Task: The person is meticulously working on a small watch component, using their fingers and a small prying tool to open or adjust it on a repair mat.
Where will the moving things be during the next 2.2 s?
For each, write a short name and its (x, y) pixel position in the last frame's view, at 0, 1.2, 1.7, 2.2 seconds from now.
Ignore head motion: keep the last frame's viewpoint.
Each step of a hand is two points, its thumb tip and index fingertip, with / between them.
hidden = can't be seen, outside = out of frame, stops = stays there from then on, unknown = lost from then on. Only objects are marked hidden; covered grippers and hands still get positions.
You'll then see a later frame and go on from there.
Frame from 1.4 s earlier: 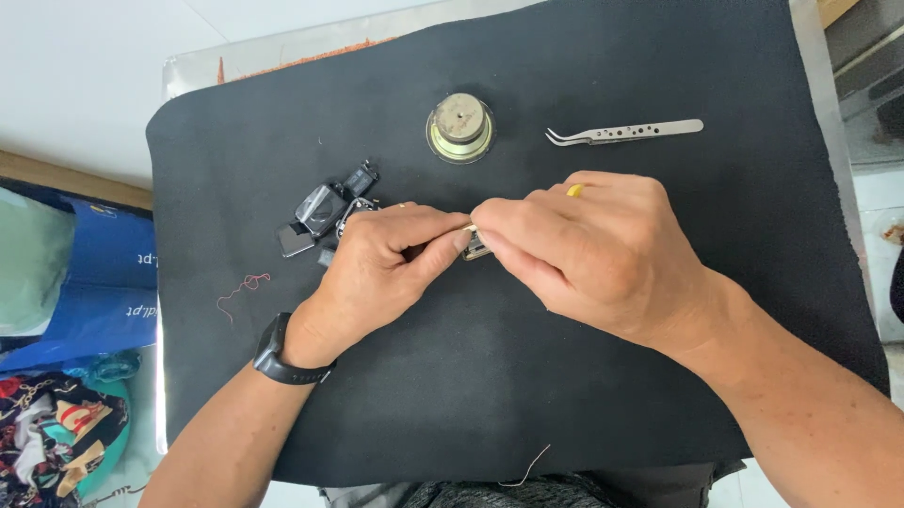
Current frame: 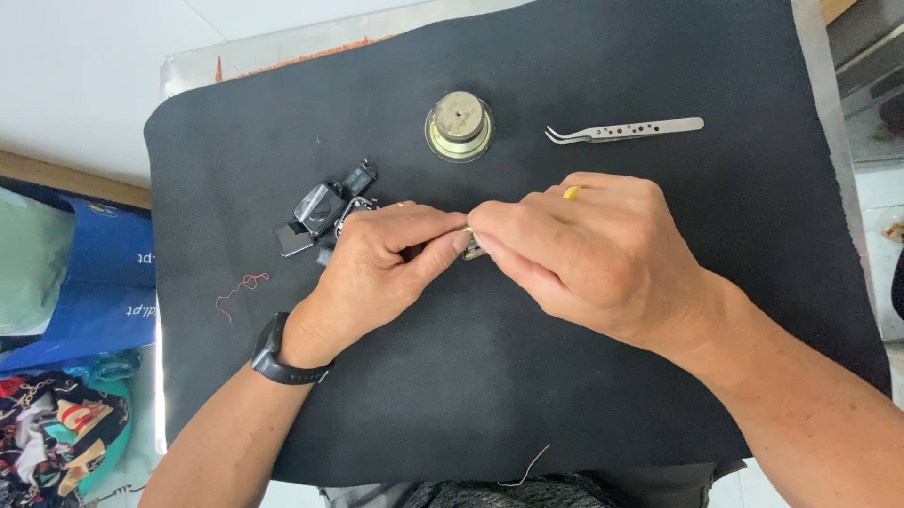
right hand: (492, 210)/(490, 222) (485, 216)/(480, 228) (479, 223)/(476, 224) (500, 219)/(499, 241)

